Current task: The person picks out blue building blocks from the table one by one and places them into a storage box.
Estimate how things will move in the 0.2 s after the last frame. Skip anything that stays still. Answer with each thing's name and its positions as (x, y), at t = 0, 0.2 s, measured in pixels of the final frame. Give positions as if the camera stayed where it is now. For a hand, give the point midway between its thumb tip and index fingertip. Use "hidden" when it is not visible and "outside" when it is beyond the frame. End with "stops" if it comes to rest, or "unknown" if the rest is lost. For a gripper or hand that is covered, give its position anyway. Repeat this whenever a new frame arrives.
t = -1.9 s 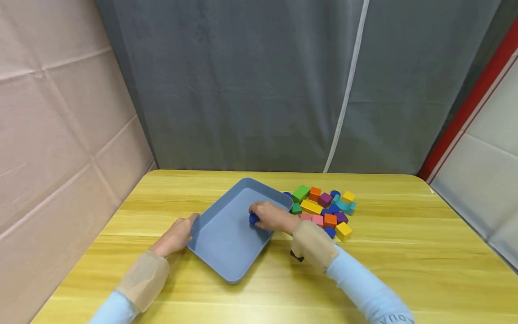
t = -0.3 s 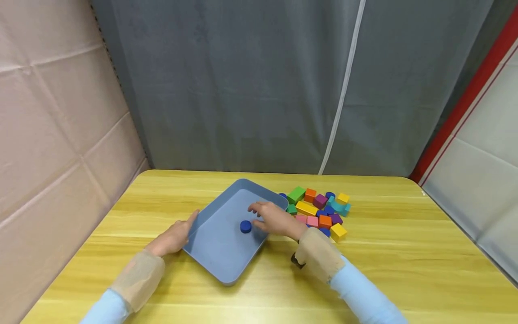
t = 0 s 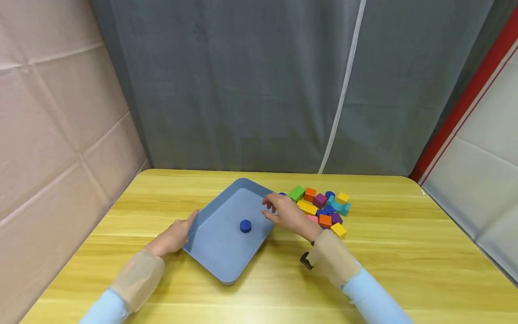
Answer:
right hand: (262, 211) (277, 211)

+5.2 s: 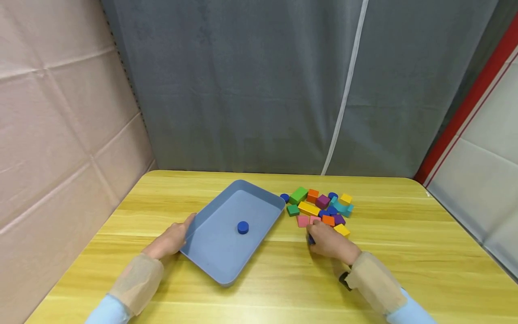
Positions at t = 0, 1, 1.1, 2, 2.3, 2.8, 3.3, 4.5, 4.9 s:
blue round block: (312, 238) (304, 217) (302, 216) (284, 207) (278, 208) (267, 206) (259, 210) (253, 219) (254, 221)
right hand: (311, 244) (300, 220) (299, 218) (280, 211) (274, 210) (263, 209) (255, 212) (250, 221) (252, 224)

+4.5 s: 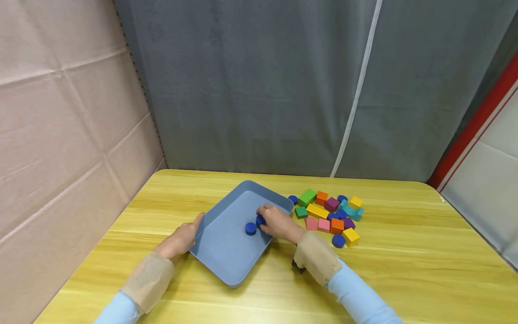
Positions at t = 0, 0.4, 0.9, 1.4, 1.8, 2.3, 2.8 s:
right hand: (258, 223) (260, 226) (259, 225) (258, 224) (259, 221) (270, 217) (285, 218)

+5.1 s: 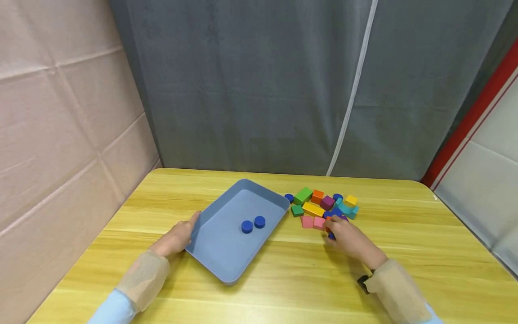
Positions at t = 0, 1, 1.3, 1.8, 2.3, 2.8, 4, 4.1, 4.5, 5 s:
blue round block: (332, 237) (325, 239) (322, 240) (321, 241) (318, 242) (313, 241) (281, 225) (278, 224) (267, 222) (251, 226)
right hand: (326, 237) (324, 241) (321, 242) (319, 246) (316, 247) (308, 246) (275, 229) (273, 228) (262, 227) (246, 231)

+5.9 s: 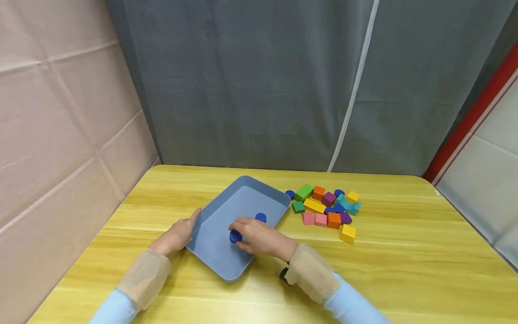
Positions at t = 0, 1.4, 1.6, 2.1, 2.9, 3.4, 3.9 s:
blue round block: (236, 236) (229, 252) stops
right hand: (232, 240) (225, 256) (225, 256) (224, 255) (228, 250) (239, 243) (254, 234)

